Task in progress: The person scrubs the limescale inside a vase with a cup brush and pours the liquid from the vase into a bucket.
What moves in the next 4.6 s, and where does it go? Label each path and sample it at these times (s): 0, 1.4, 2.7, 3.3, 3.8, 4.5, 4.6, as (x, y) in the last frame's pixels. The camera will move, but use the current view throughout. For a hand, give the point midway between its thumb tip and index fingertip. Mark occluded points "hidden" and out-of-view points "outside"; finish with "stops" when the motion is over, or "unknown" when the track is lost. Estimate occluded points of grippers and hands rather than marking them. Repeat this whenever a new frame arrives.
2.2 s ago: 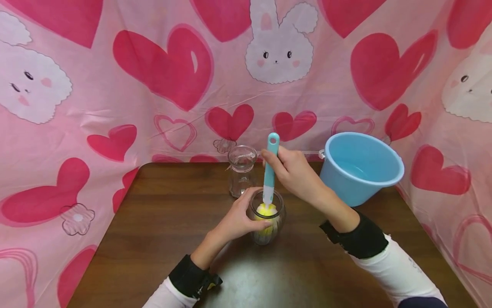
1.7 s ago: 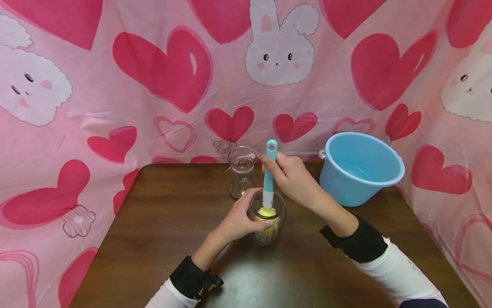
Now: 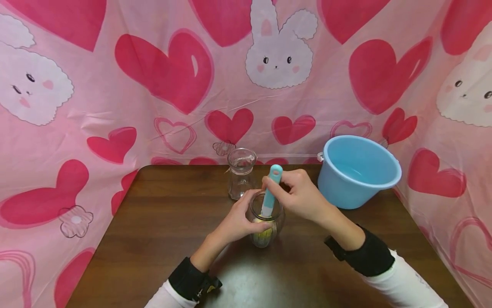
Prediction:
cup brush with teal handle and yellow sponge: (267, 210) (262, 208) (267, 195) (270, 194) (269, 196) (268, 198) (266, 204)
right hand: (263, 191) (256, 188) (262, 179) (264, 179) (264, 183) (259, 183) (259, 188)

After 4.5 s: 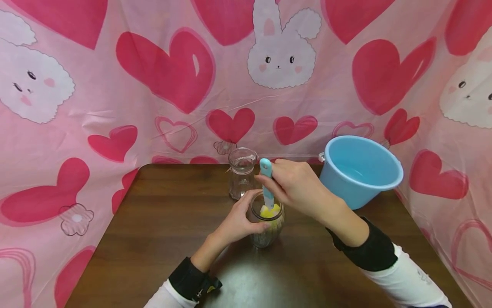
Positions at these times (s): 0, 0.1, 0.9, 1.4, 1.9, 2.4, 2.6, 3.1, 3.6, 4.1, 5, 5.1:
cup brush with teal handle and yellow sponge: (269, 199) (267, 205) (265, 206) (266, 206) (265, 208) (267, 205) (266, 210) (267, 211) (268, 210) (269, 201) (270, 199) (271, 199)
right hand: (261, 184) (260, 189) (259, 186) (260, 183) (259, 184) (264, 180) (262, 188) (267, 190) (267, 188) (270, 177) (277, 176) (279, 176)

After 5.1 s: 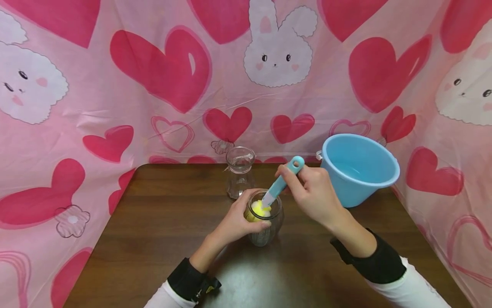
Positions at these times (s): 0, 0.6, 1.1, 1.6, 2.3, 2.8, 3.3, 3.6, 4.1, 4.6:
cup brush with teal handle and yellow sponge: (269, 198) (272, 194) (272, 196) (273, 195) (282, 197) (327, 176) (375, 175) (363, 210) (351, 249) (359, 260)
right hand: (277, 175) (277, 175) (275, 183) (276, 178) (285, 171) (353, 141) (407, 139) (362, 164) (320, 218) (323, 231)

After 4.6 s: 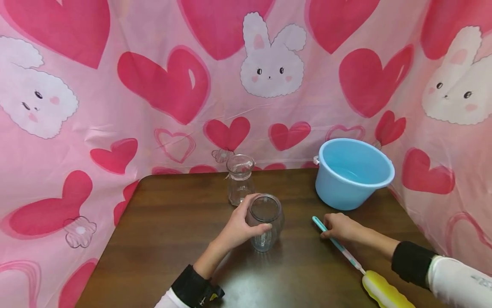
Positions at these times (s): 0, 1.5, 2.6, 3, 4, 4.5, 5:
tall ribbed gray glass vase: (264, 223) (264, 223) (275, 218) (330, 204) (439, 168) (418, 148) (409, 139)
left hand: (264, 212) (233, 212) (219, 225) (224, 227) unknown
right hand: (322, 235) (274, 214) (273, 209) (332, 196) (452, 151) (412, 135) (380, 151)

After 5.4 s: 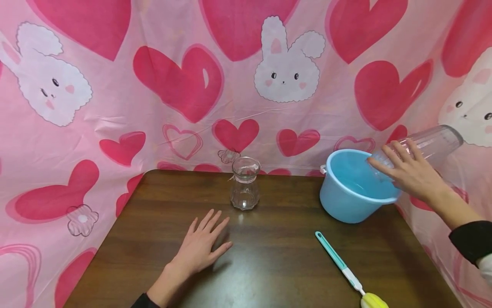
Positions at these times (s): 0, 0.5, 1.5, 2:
tall ribbed gray glass vase: (417, 151) (410, 151) (416, 186) (372, 213)
right hand: (382, 176) (381, 180) (411, 182) (372, 203)

